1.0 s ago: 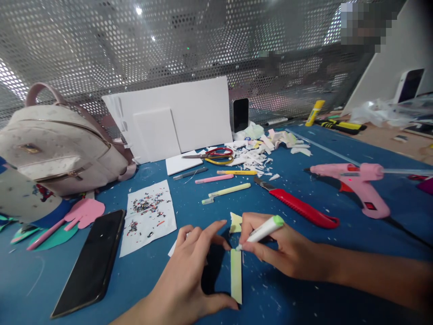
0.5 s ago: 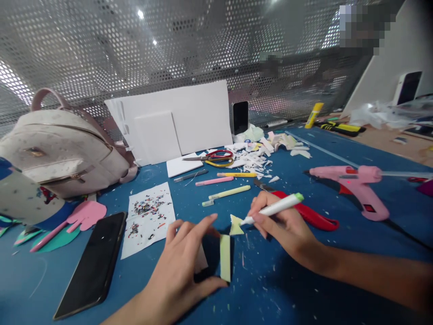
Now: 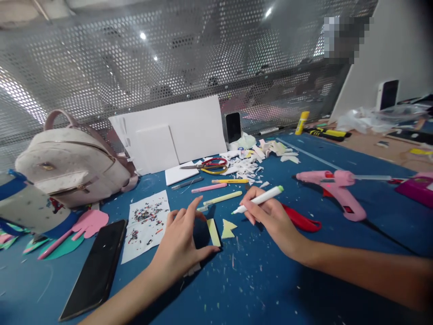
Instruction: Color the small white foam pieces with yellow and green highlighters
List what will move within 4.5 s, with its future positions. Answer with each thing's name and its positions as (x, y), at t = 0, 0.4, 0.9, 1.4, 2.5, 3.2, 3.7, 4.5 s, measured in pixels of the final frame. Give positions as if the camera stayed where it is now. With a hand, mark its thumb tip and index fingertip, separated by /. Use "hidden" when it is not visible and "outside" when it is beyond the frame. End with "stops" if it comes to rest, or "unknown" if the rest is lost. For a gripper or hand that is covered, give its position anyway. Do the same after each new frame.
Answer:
white highlighter with green end: (259, 200) (263, 198) (269, 194) (262, 202) (247, 219) (271, 246) (266, 227) (262, 227)
clear green highlighter cap: (202, 209) (202, 209) (199, 209) (196, 210) (215, 220) (201, 214) (193, 211) (196, 214)
left hand: (214, 248)/(204, 200) (201, 210)/(205, 200) (196, 212)/(200, 208) (194, 211)/(201, 210) (215, 220)/(219, 219) (242, 257)/(237, 262) (196, 209)/(201, 207) (190, 275)/(191, 240)
right hand: (244, 198)/(247, 209) (247, 195)/(247, 203) (249, 191)/(242, 193) (248, 190)/(238, 196) (233, 214)/(229, 219) (252, 236)/(239, 249) (244, 214)/(241, 220) (241, 216)/(238, 222)

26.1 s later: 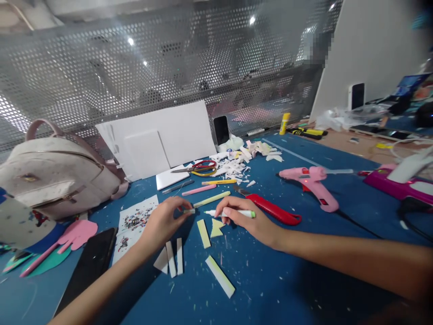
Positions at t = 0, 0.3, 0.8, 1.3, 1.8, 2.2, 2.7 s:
white highlighter with green end: (231, 214) (229, 216) (235, 229) (219, 219) (198, 197) (195, 197) (192, 198)
clear green highlighter cap: (189, 211) (199, 216) (207, 224) (198, 214) (187, 200) (183, 201) (178, 203)
pale yellow highlighter: (212, 199) (212, 199) (212, 199) (212, 199) (212, 199) (215, 193) (254, 234)
left hand: (190, 211)/(191, 210) (200, 216)/(200, 215) (207, 226)/(215, 224) (193, 212)/(197, 210) (192, 198)/(192, 194) (211, 200)/(210, 193) (223, 234)/(219, 243)
right hand: (222, 208)/(218, 217) (221, 214)/(214, 221) (224, 231)/(210, 241) (219, 230)/(211, 211) (224, 208)/(219, 204) (224, 206)/(220, 207) (230, 230)/(236, 229)

